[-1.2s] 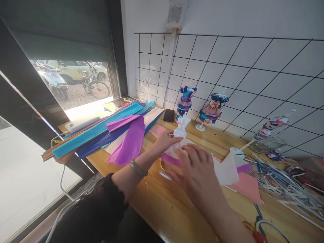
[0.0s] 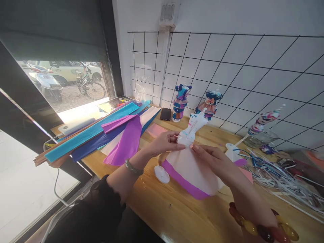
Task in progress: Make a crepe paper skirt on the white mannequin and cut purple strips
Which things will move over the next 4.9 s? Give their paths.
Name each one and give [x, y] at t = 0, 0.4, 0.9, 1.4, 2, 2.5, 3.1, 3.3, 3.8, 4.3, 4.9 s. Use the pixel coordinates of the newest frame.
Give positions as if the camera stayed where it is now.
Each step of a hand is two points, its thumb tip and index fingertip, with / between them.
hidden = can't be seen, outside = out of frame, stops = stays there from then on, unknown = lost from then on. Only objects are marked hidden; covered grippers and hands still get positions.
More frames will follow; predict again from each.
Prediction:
left hand: [185, 148]/[188, 137] [186, 149]/[188, 138] [186, 148]/[188, 135] [187, 150]/[189, 135] [187, 151]/[189, 135] [188, 148]/[189, 137] [188, 146]/[188, 137] [188, 145]/[189, 139] [183, 137]/[192, 140] [185, 139]/[193, 139] [186, 139]/[190, 147]
right hand: [194, 146]/[192, 157] [190, 149]/[191, 155] [189, 150]/[185, 152] [189, 149]/[188, 152] [188, 147]/[190, 152] [188, 147]/[190, 152] [188, 149]/[187, 149] [188, 149]/[185, 149] [187, 148]/[189, 154] [190, 146]/[190, 150] [190, 144]/[189, 150]

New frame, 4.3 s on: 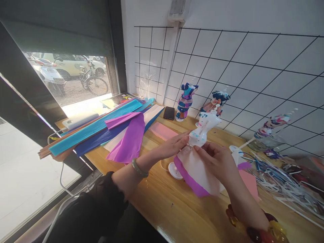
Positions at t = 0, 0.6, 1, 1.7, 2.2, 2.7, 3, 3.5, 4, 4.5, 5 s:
pale pink crepe paper skirt with purple trim: [196, 171] [195, 169] [194, 168] [195, 168] [195, 167] [194, 164] [193, 161] stops
left hand: [192, 139]/[200, 140] [193, 140]/[195, 148] [193, 140]/[190, 148] [194, 142]/[192, 150] [195, 144]/[190, 150] [193, 140]/[188, 149] [192, 139]/[189, 148] [193, 139]/[192, 149] stops

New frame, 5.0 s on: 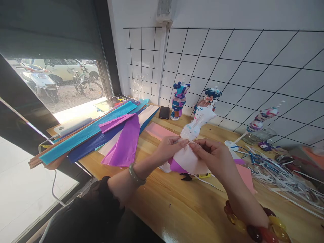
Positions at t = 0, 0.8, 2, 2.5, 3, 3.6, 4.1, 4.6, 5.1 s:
white miniature mannequin on stand: [190, 132] [193, 133] [187, 130] [188, 131] [189, 132] [194, 134] [202, 131] [212, 128] [213, 127]
pale pink crepe paper skirt with purple trim: [187, 159] [187, 159] [181, 157] [181, 158] [181, 161] [188, 165] [194, 159] [202, 155] [202, 153]
left hand: [188, 142]/[187, 148] [189, 143]/[187, 150] [182, 137]/[182, 147] [184, 139]/[184, 148] [184, 138]/[182, 149] [190, 145]/[190, 150] [182, 133]/[191, 145] [196, 166]/[196, 149] [188, 154]/[193, 157]
right hand: [191, 144]/[189, 147] [190, 144]/[192, 151] [189, 146]/[187, 150] [189, 149]/[187, 153] [190, 147]/[189, 153] [193, 144]/[190, 144] [201, 139]/[199, 146] [209, 134]/[207, 141] [211, 133]/[207, 141]

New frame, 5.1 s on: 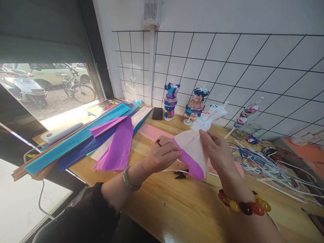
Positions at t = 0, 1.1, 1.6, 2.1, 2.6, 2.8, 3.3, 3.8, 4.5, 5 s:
white miniature mannequin on stand: [201, 125] [181, 132] [179, 132] [176, 132] [178, 131] [178, 131] [180, 132] [181, 133] [181, 135] [180, 137]
pale pink crepe paper skirt with purple trim: [192, 151] [180, 165] [178, 163] [178, 160] [178, 162] [178, 162] [179, 163] [178, 163] [180, 168] [181, 169]
left hand: [179, 153]/[183, 155] [179, 140]/[179, 129] [177, 137]/[183, 131] [177, 139]/[180, 134] [177, 140]/[182, 132] [178, 141]/[183, 133] [179, 142]/[184, 133] [179, 142]/[185, 133] [181, 145]/[183, 135] [183, 147]/[186, 139]
right hand: [199, 131]/[197, 139] [180, 141]/[180, 147] [180, 140]/[181, 150] [182, 143]/[180, 148] [182, 145]/[177, 146] [181, 145]/[176, 146] [180, 144]/[180, 146] [180, 144]/[181, 148] [180, 146]/[176, 143] [182, 146]/[179, 145]

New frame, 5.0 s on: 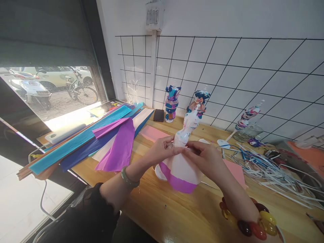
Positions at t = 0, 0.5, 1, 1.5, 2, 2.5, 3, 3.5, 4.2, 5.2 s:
left hand: [183, 149]/[186, 141] [181, 147]/[186, 140] [179, 147]/[183, 138] [178, 147]/[182, 139] [177, 146]/[183, 138] [180, 147]/[183, 138] [179, 146]/[184, 138] [180, 147]/[185, 138] [180, 148]/[180, 129] [180, 145]/[182, 131]
right hand: [182, 148]/[180, 147] [184, 149]/[181, 147] [183, 150]/[179, 152] [181, 151]/[176, 154] [183, 150]/[179, 152] [182, 150]/[181, 153] [182, 148]/[183, 153] [182, 148]/[184, 152] [184, 148]/[179, 145] [184, 148]/[181, 148]

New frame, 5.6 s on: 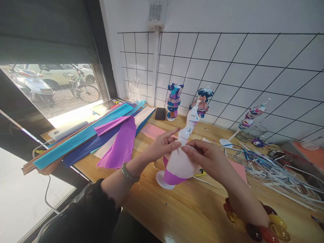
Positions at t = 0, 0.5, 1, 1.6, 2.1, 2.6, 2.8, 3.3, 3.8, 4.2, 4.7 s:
white miniature mannequin on stand: [183, 136] [182, 136] [181, 136] [183, 137] [183, 136] [177, 133] [169, 128] [167, 127] [171, 128] [179, 135] [179, 138]
pale pink crepe paper skirt with purple trim: [180, 165] [182, 167] [180, 169] [182, 169] [183, 167] [180, 159] [177, 148] [175, 144] [174, 153] [175, 165] [174, 172]
left hand: [181, 144]/[181, 128] [181, 146]/[183, 129] [180, 147]/[182, 128] [180, 149]/[182, 129] [181, 147]/[184, 130] [178, 138]/[180, 130] [172, 130]/[174, 128] [168, 129]/[171, 132] [171, 132]/[175, 128] [177, 143]/[183, 134] [177, 147]/[182, 132]
right hand: [185, 147]/[182, 152] [185, 147]/[183, 150] [186, 151]/[180, 153] [185, 149]/[183, 152] [185, 148]/[187, 153] [186, 149]/[186, 138] [176, 161]/[176, 141] [173, 158]/[165, 158] [179, 160]/[175, 146] [185, 144]/[185, 151] [180, 157]/[178, 159]

